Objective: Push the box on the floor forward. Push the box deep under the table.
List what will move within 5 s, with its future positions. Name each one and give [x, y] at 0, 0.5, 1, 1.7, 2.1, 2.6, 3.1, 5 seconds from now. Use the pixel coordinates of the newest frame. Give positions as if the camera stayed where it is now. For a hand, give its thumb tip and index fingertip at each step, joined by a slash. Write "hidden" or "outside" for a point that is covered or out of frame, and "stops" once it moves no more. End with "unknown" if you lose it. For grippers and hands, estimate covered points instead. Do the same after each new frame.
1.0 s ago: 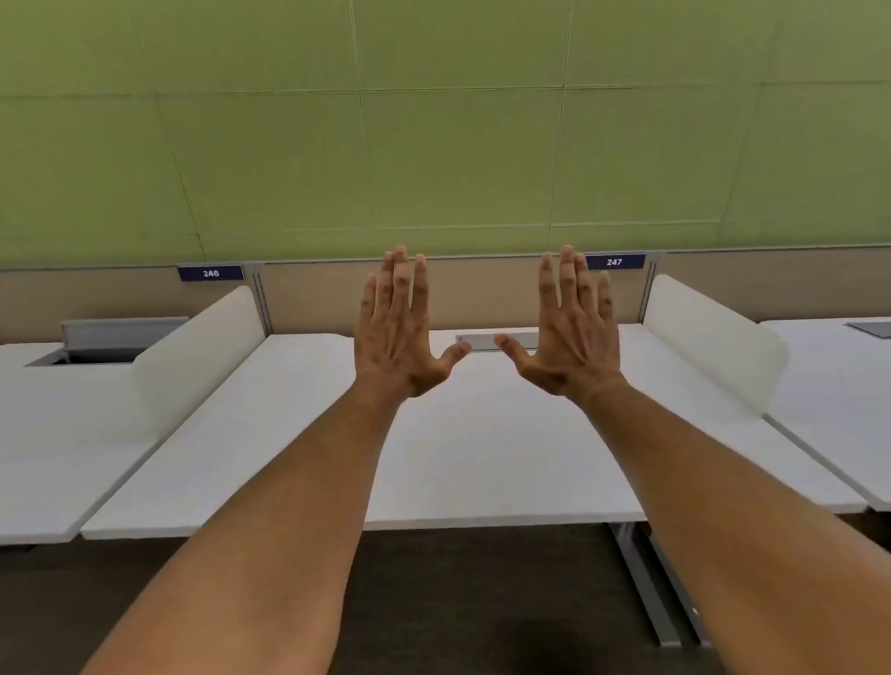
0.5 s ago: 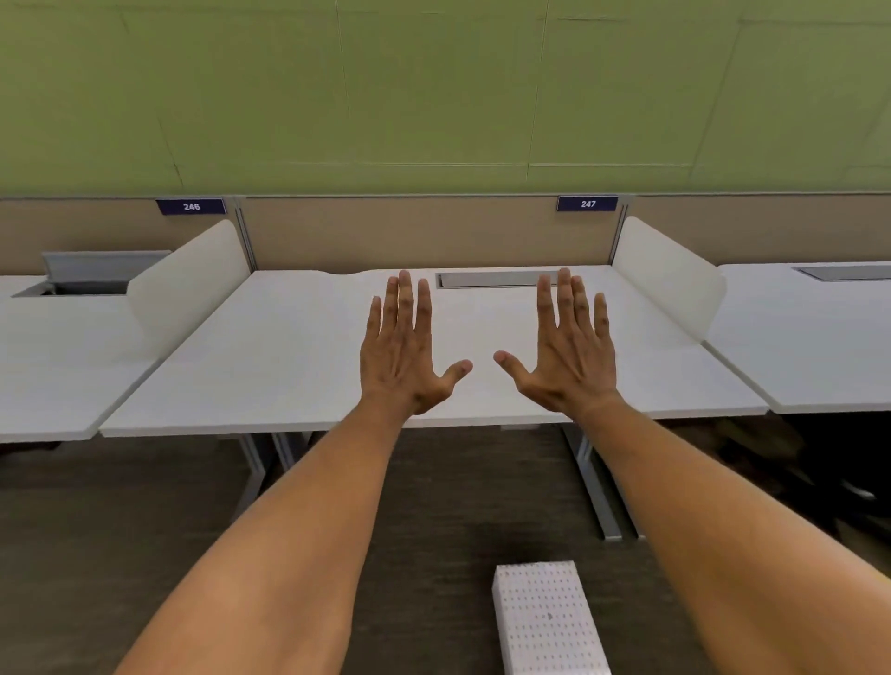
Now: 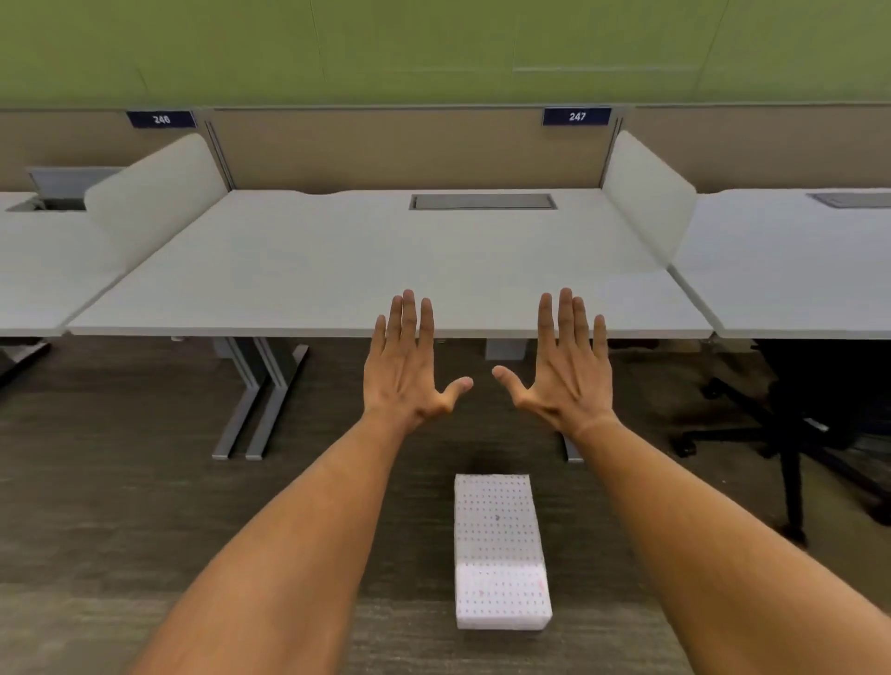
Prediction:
white box with pink heart pattern: [500, 550] [500, 550] [500, 550] [499, 534] [497, 534] [507, 535] [509, 503] [492, 419]
left hand: [471, 374]/[420, 293] [522, 493]/[474, 426] [505, 554]/[464, 504] [473, 582]/[458, 566] [457, 572]/[456, 564] [468, 562]/[468, 553] [469, 515]/[469, 510] [460, 426]/[462, 426]
right hand: [495, 367]/[553, 293] [543, 479]/[584, 422] [514, 545]/[547, 503] [533, 568]/[542, 560] [534, 561]/[538, 560] [544, 553]/[546, 553] [542, 518]/[544, 518] [516, 423]/[519, 426]

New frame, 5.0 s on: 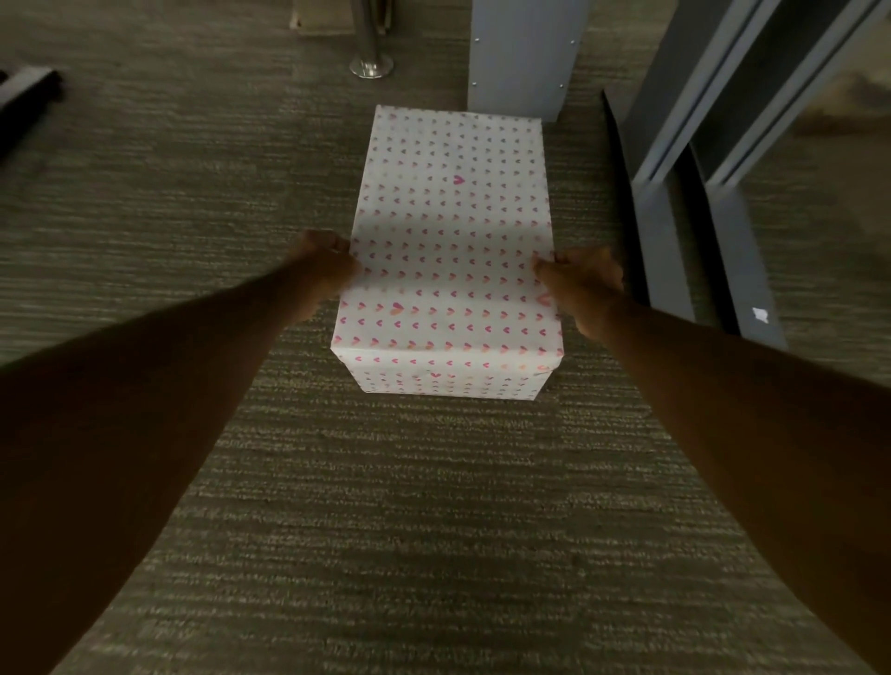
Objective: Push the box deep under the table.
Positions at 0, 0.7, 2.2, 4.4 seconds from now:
white box with pink heart pattern: [452, 244] [452, 245] [454, 250] [596, 231]
left hand: [351, 263]/[360, 263] [421, 262]/[379, 163] [361, 273]/[352, 256] [531, 253]/[493, 217]
right hand: [532, 257]/[538, 269] [483, 258]/[542, 175] [530, 267]/[540, 256] [656, 243]/[689, 228]

